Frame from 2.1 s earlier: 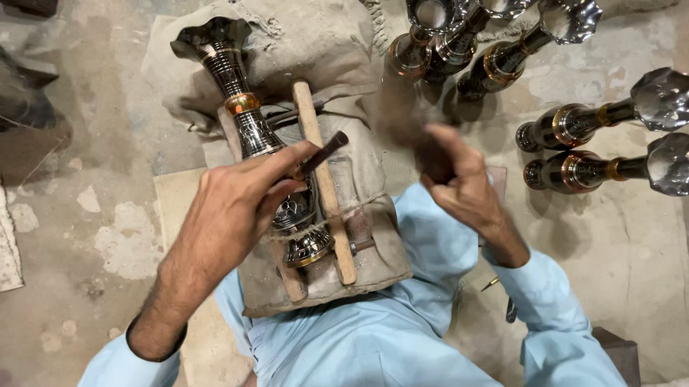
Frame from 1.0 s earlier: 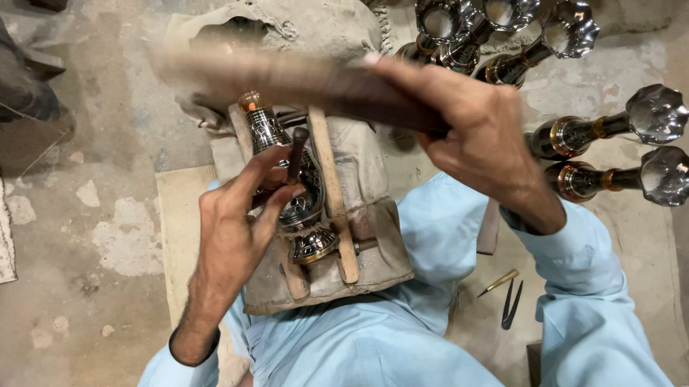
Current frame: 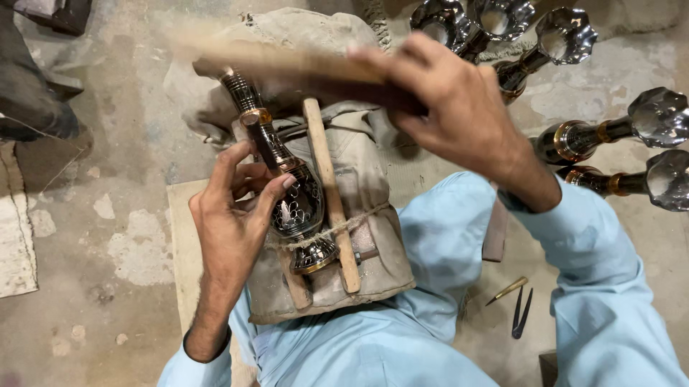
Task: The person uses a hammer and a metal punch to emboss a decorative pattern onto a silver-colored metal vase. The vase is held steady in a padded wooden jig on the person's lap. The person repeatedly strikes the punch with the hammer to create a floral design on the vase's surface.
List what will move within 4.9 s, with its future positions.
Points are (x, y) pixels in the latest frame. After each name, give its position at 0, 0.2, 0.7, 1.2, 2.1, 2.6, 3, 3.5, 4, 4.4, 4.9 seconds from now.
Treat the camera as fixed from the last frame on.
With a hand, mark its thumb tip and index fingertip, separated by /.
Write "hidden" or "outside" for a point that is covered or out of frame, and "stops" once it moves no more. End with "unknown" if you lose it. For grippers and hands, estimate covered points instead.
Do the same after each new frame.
wooden mallet stick: (336, 77) (343, 92) (334, 90) (341, 99) (403, 157) (398, 172) (420, 198) (406, 157) (411, 112) (423, 47) (424, 44)
dark metal punch: (266, 153) (267, 155) (268, 150) (280, 153) (320, 163) (337, 180) (349, 196) (333, 167) (309, 146) (297, 138) (286, 150)
left hand: (285, 180)/(255, 145) (285, 180)/(256, 147) (281, 178)/(260, 145) (290, 183)/(271, 148) (305, 196)/(315, 152) (311, 201)/(339, 172) (306, 204)/(341, 186) (312, 192)/(330, 159) (302, 181)/(300, 139) (298, 178)/(286, 138) (297, 183)/(278, 144)
right hand: (388, 99)/(359, 43) (383, 92)/(342, 52) (386, 93)/(330, 54) (397, 108)/(354, 65) (425, 188)/(418, 150) (421, 212)/(419, 166) (415, 217)/(423, 198) (435, 182)/(430, 147) (431, 141)/(421, 92) (441, 105)/(428, 24) (437, 99)/(426, 7)

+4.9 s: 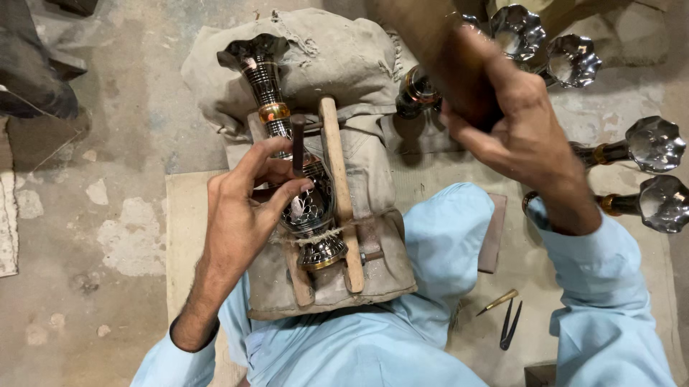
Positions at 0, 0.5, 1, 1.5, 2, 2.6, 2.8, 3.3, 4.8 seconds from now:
wooden mallet stick: (447, 59) (406, 115) (379, 90) (398, 118) (409, 184) (432, 157) (426, 150) (413, 94) hidden
dark metal punch: (298, 151) (287, 132) (291, 141) (319, 145) (345, 160) (358, 174) (348, 162) (310, 136) (277, 138)
left hand: (306, 184)/(291, 144) (302, 171)/(277, 131) (304, 174)/(282, 134) (314, 182)/(311, 139) (324, 188)/(347, 148) (325, 191)/(352, 165) (324, 186)/(345, 149) (313, 173)/(300, 127) (301, 170)/(268, 135)
right hand: (453, 112)/(455, 25) (444, 130)/(407, 89) (450, 110)/(397, 57) (442, 134)/(423, 95) (438, 200)/(416, 161) (446, 182)/(454, 147) (450, 170)/(447, 137) (449, 120)/(437, 71) unknown

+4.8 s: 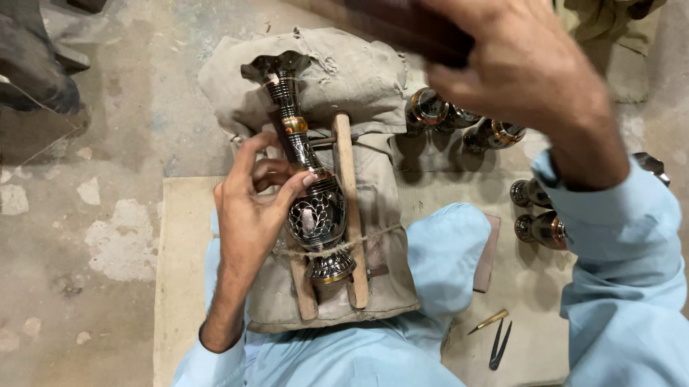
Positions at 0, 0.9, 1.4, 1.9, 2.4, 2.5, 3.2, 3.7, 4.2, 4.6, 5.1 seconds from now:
wooden mallet stick: hidden (433, 58) (418, 82) (393, 35) outside outside (402, 28) (409, 41) (364, 7) (297, 21) outside
dark metal punch: (285, 142) (317, 137) (307, 137) (266, 139) (266, 139) (265, 137) (285, 129) (293, 136) (264, 141) (250, 136) (282, 207)
dark silver vase with gold bands: (305, 166) (305, 166) (305, 166) (305, 166) (305, 166) (305, 166) (305, 166) (305, 166) (305, 166) (305, 166) (324, 96)
left hand: (306, 175)/(276, 139) (316, 176)/(311, 124) (312, 175)/(298, 129) (294, 170)/(261, 139) (289, 169)/(258, 132) (289, 169)/(257, 132) (298, 167)/(274, 123) (299, 174)/(284, 128) (290, 169)/(256, 134) (281, 160)/(247, 138) (295, 231)/(278, 195)

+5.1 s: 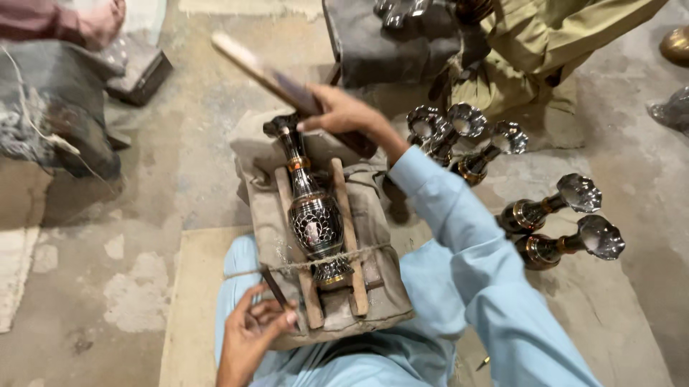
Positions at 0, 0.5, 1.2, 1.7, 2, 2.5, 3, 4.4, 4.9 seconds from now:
wooden mallet stick: (293, 94) (271, 108) (328, 135) (455, 249) (442, 256) (466, 223) (424, 187) (354, 124) (398, 138)
dark metal punch: (276, 292) (284, 302) (258, 283) (327, 217) (354, 224) (358, 231) (334, 213) (296, 207) (318, 204)
dark silver vase with gold bands: (308, 198) (313, 199) (324, 235) stops
left hand: (289, 314)/(272, 283) (295, 324)/(286, 292) (275, 304)/(261, 275) (331, 239)/(325, 204) (345, 247)/(353, 211) (346, 253)/(361, 218) (337, 237)/(330, 201) (320, 223)/(291, 204) (331, 229)/(313, 196)
right hand: (300, 127)/(299, 92) (288, 135)/(292, 110) (332, 185)/(333, 141) (416, 291)/(421, 280) (453, 293)/(454, 253) (479, 264)/(470, 218) (458, 202)/(431, 160) (362, 126)/(312, 114) (429, 152)/(377, 119)

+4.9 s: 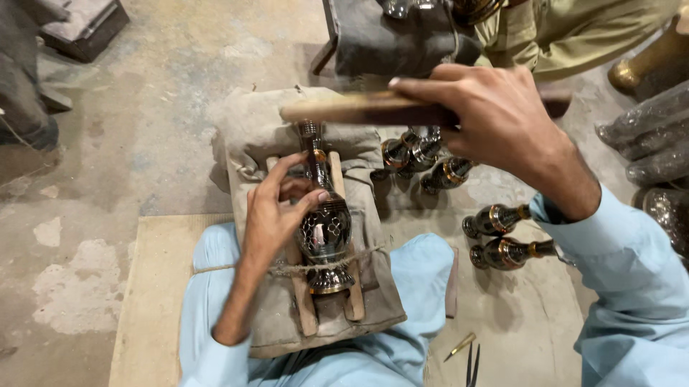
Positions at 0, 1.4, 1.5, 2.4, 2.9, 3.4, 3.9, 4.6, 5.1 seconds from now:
wooden mallet stick: (420, 108) (445, 138) (433, 172) (462, 193) (487, 186) (482, 237) (460, 239) (450, 177) (456, 134)
dark metal punch: (313, 166) (329, 177) (334, 176) (369, 192) (372, 197) (380, 216) (382, 229) (353, 188) (338, 184)
left hand: (325, 194)/(309, 156) (331, 208)/(330, 167) (333, 208)/(331, 166) (352, 219)/(366, 182) (352, 221)/(373, 187) (354, 228)/(381, 206) (353, 235)/(383, 217) (338, 212)/(349, 176) (332, 211)/(330, 174)
right hand: (448, 128)/(402, 80) (466, 195)/(451, 143) (469, 202)/(452, 149) (475, 237)/(478, 194) (471, 240)/(479, 203) (466, 251)/(480, 225) (472, 252)/(487, 239) (489, 197)/(481, 157) (476, 169)/(446, 115)

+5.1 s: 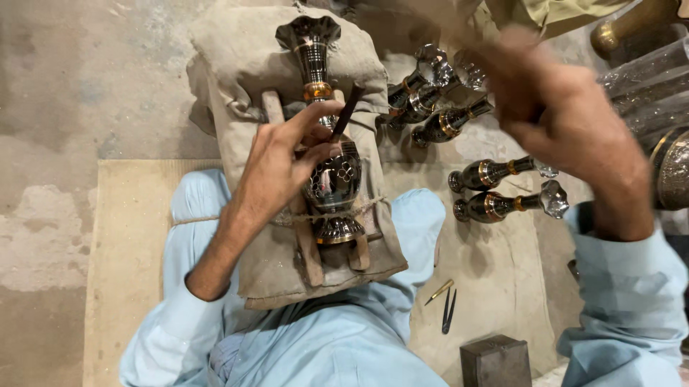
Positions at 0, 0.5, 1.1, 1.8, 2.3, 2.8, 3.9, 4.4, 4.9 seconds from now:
wooden mallet stick: (490, 65) (446, 21) (399, 38) (443, 106) (495, 84) (472, 115) (542, 176) (487, 196) (501, 106)
dark metal punch: (344, 116) (316, 107) (300, 114) (340, 110) (356, 120) (365, 125) (381, 164) (377, 173) (363, 142)
left hand: (335, 148)/(337, 103) (326, 143)/(309, 100) (320, 143)/(293, 109) (341, 149)/(334, 101) (343, 153)/(351, 109) (345, 158)/(359, 115) (349, 171)/(384, 147) (340, 172)/(378, 155) (339, 164)/(358, 129)
right hand: (501, 109)/(486, 38) (471, 58)/(429, 5) (440, 43)/outside (475, 142)/(464, 87) (490, 141)/(499, 85) (488, 143)/(497, 104) (481, 196)/(495, 175) (478, 197)/(487, 180) (488, 177)/(517, 136)

